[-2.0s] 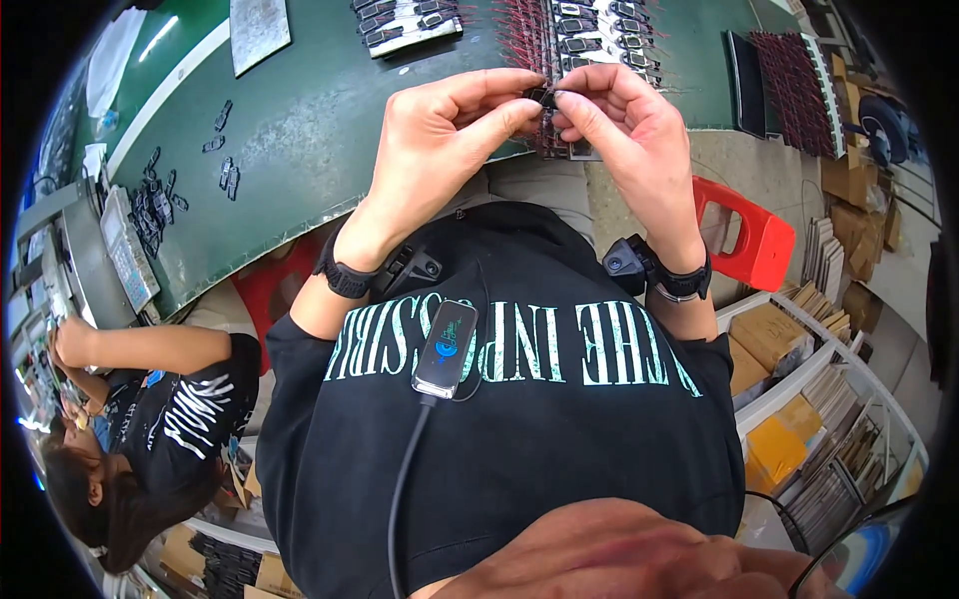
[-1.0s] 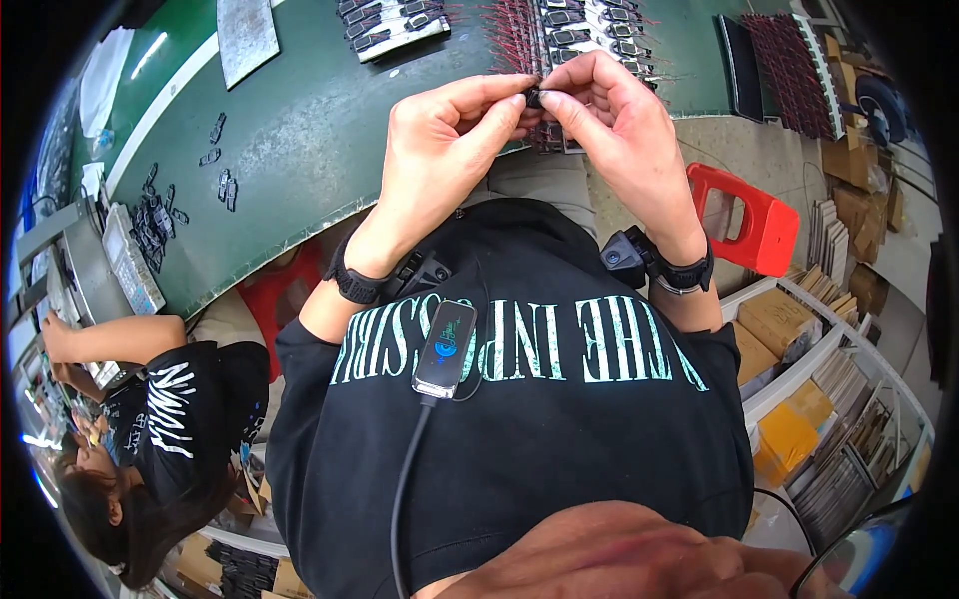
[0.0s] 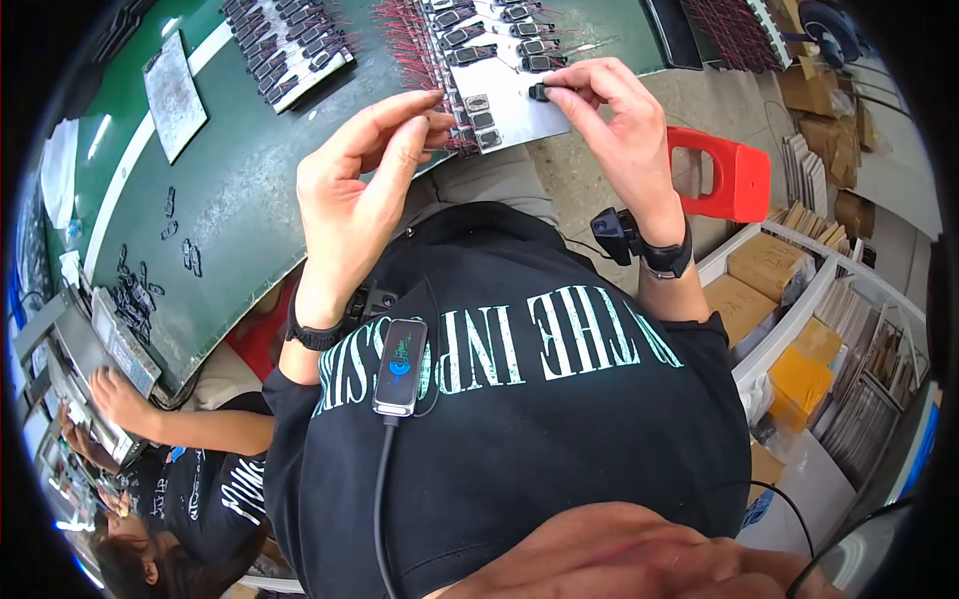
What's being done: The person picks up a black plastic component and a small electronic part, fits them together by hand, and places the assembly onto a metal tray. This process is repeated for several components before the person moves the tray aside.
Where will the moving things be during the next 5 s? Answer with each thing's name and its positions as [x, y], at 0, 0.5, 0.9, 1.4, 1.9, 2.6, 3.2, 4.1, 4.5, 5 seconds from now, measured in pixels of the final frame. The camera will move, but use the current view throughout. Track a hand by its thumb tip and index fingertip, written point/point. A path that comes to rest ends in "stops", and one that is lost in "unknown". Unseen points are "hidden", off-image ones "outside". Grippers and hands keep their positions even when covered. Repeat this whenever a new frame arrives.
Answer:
black plastic housing: [169, 202] [169, 202] [171, 199] [173, 196] [554, 170] [546, 161] [377, 156] [385, 152] [391, 159] [406, 172]
small wired electronic part: [478, 103] [490, 103] [500, 102] [512, 101] [530, 119] [527, 122] [428, 124] [430, 124] [433, 131] [440, 144]
left hand: [414, 124]/[428, 94] [316, 140]/[321, 114] [179, 196]/[173, 192] [182, 190]/[177, 191] [512, 136]/[519, 96] [520, 146]/[524, 98] [412, 147]/[415, 101] [415, 143]/[418, 105] [423, 150]/[421, 100] [429, 158]/[429, 99]
right hand: [561, 98]/[557, 82] [522, 100]/[503, 81] [513, 101]/[493, 82] [530, 103]/[516, 86] [554, 132]/[542, 107] [546, 134]/[537, 110] [440, 121]/[434, 109] [437, 120]/[437, 109] [439, 129]/[435, 101] [459, 149]/[451, 126]

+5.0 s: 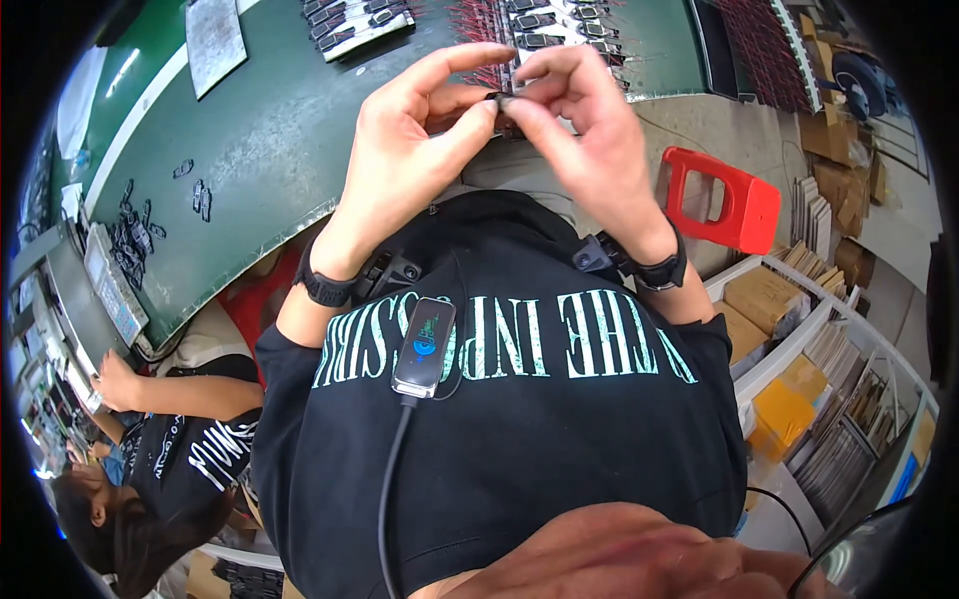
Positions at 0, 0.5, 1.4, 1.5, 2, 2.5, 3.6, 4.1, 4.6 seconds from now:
black plastic housing: [498, 99] [580, 119] [611, 108] [611, 110] hidden hidden hidden hidden hidden
small wired electronic part: [501, 99] [582, 120] [611, 108] [611, 110] hidden hidden hidden hidden hidden
black plastic housing: [183, 169] [183, 169] [183, 169] [183, 169] [183, 169] [183, 169] [576, 134] [597, 138] [600, 149]
small wired electronic part: hidden hidden [561, 113] [561, 113] hidden hidden [646, 153] [598, 133] [599, 144]
left hand: [489, 109]/[498, 52] [562, 127]/[573, 57] [491, 94]/[500, 58] [486, 94]/[495, 60] [402, 76]/[409, 46] [198, 169]/[190, 160] [543, 124]/[543, 99] [575, 133]/[574, 112] [578, 141]/[579, 122]
right hand: [520, 106]/[517, 82] [595, 119]/[597, 86] [628, 109]/[622, 79] [626, 110]/[622, 81] [589, 115]/[571, 89] [576, 98]/[565, 82] [647, 157]/[648, 146] [604, 139]/[602, 119] [605, 146]/[601, 132]

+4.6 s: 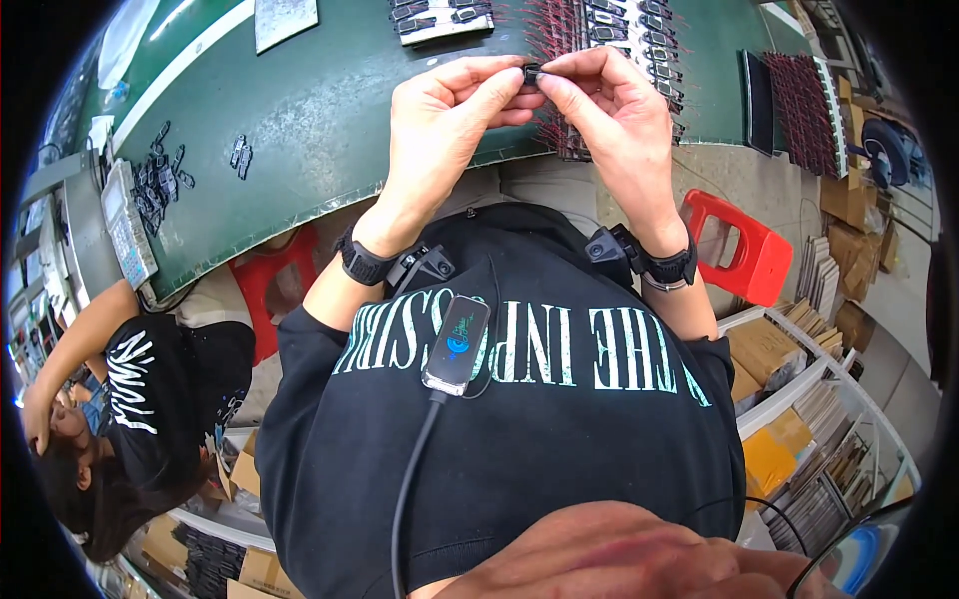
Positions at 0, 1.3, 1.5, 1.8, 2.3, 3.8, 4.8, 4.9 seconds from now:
black plastic housing: [530, 76] [535, 79] [536, 83] [546, 88] [606, 131] hidden hidden hidden
small wired electronic part: [535, 76] [541, 79] [540, 83] [550, 89] [601, 131] hidden hidden hidden
black plastic housing: [237, 151] [237, 151] [237, 151] [237, 151] hidden hidden [569, 68] [566, 70]
small wired electronic part: hidden hidden hidden hidden hidden [646, 123] [564, 71] [561, 73]
right hand: [550, 85]/[548, 70] [556, 83]/[550, 71] [555, 88]/[551, 74] [559, 89]/[555, 71] [624, 141]/[625, 115] [653, 136]/[648, 111] [581, 82]/[581, 63] [577, 84]/[575, 65]

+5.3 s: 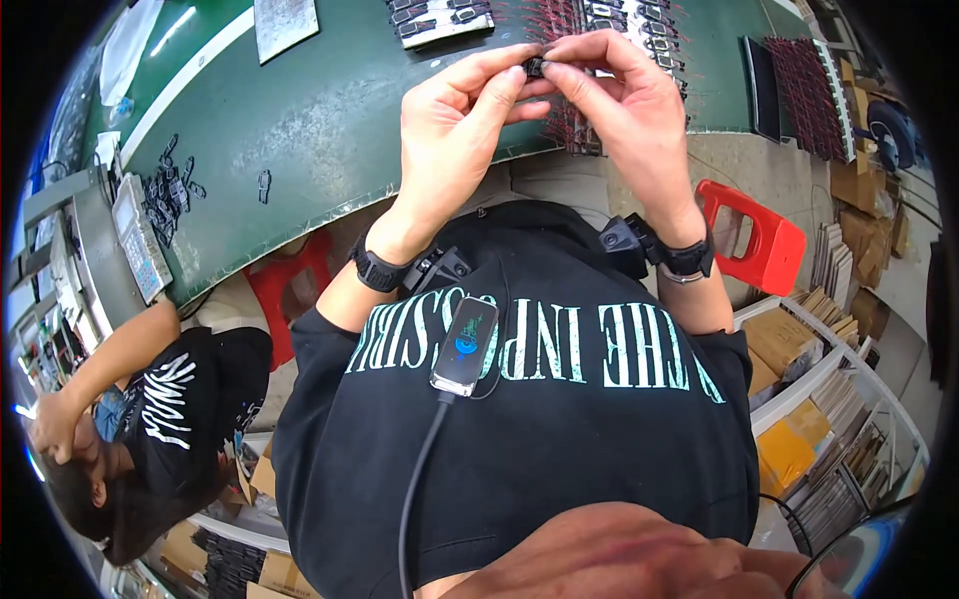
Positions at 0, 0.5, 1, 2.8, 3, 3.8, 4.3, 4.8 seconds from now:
metal tray of assemblies: [631, 30] [631, 30] [631, 30] [595, 22] [588, 15] outside outside outside
black plastic housing: [533, 67] [430, 61] hidden hidden hidden hidden hidden hidden
small wired electronic part: [538, 67] [475, 63] [482, 54] hidden hidden hidden hidden hidden
left hand: [515, 71]/[531, 48] [456, 72]/[470, 59] [464, 53]/[471, 39] outside outside outside outside [319, 42]/[326, 16]
right hand: [558, 71]/[551, 56] [492, 72]/[488, 46] [591, 103]/[581, 81] [620, 139]/[611, 124] [612, 136]/[602, 122] [423, 2]/outside [428, 17]/[410, 9] outside

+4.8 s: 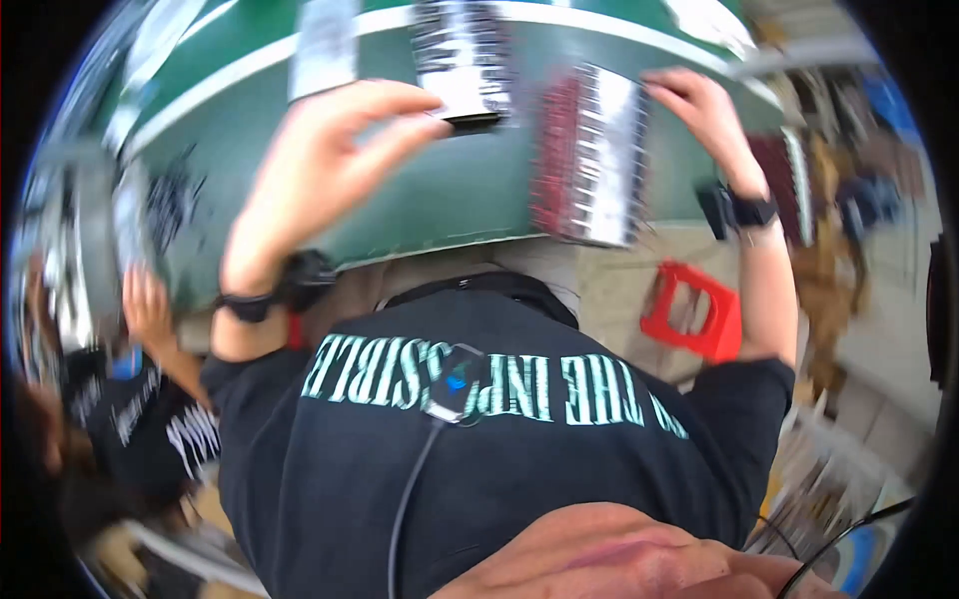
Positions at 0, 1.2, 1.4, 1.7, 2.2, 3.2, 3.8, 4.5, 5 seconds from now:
black plastic housing: hidden [474, 114] [511, 116] [493, 125] [513, 142] [547, 185] [512, 163] [499, 109] [504, 118]
small wired electronic part: hidden [602, 130] [522, 152] [505, 130] [520, 142] [546, 177] [515, 160] [496, 104] [501, 113]
left hand: [434, 124]/[439, 97] [450, 117]/[457, 97] [495, 126]/[501, 107] [486, 133]/[499, 123] [500, 142]/[512, 137] [531, 174]/[539, 170] [497, 155]/[504, 159] [441, 79]/[428, 80] [456, 89]/[450, 79]
right hand: [662, 93]/[656, 79] [616, 125]/[604, 109] [539, 159]/[523, 138] [525, 136]/[513, 122] [536, 145]/[529, 135] [550, 182]/[549, 167] [534, 160]/[521, 141] [520, 121]/[514, 107] [522, 116]/[516, 100]

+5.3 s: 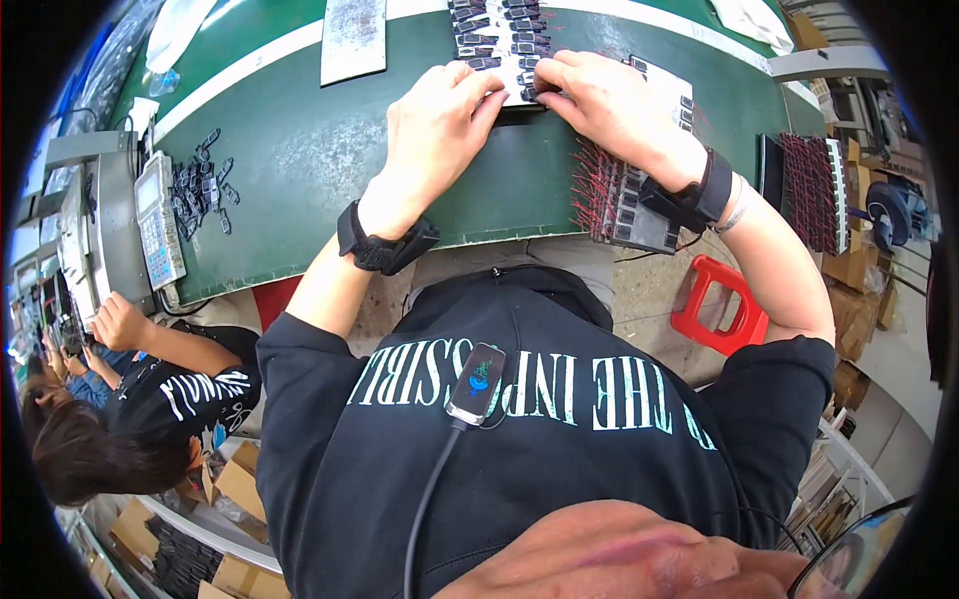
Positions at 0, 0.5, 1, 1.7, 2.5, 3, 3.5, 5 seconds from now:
pile of black plastic housings: [201, 186] [201, 186] [237, 160] [303, 146] [304, 173] stops
small wired electronic part: hidden hidden [685, 139] [723, 171] [715, 152] [692, 116] [691, 123] [567, 169]
black plastic housing: hidden hidden hidden hidden hidden hidden [444, 146] [559, 167]
left hand: [501, 99]/[497, 89] [298, 149]/[267, 126] [257, 158]/[230, 136] [251, 146]/[232, 136] [367, 134]/[355, 97] [421, 167]/[422, 144] [452, 162]/[429, 158] [555, 173]/[565, 151]
right hand: [549, 98]/[545, 80] [612, 113]/[607, 102] [691, 138]/[684, 131] [733, 169]/[725, 160] [721, 155]/[714, 145] [702, 124]/[698, 113] [696, 122]/[696, 112] [585, 168]/[577, 159]

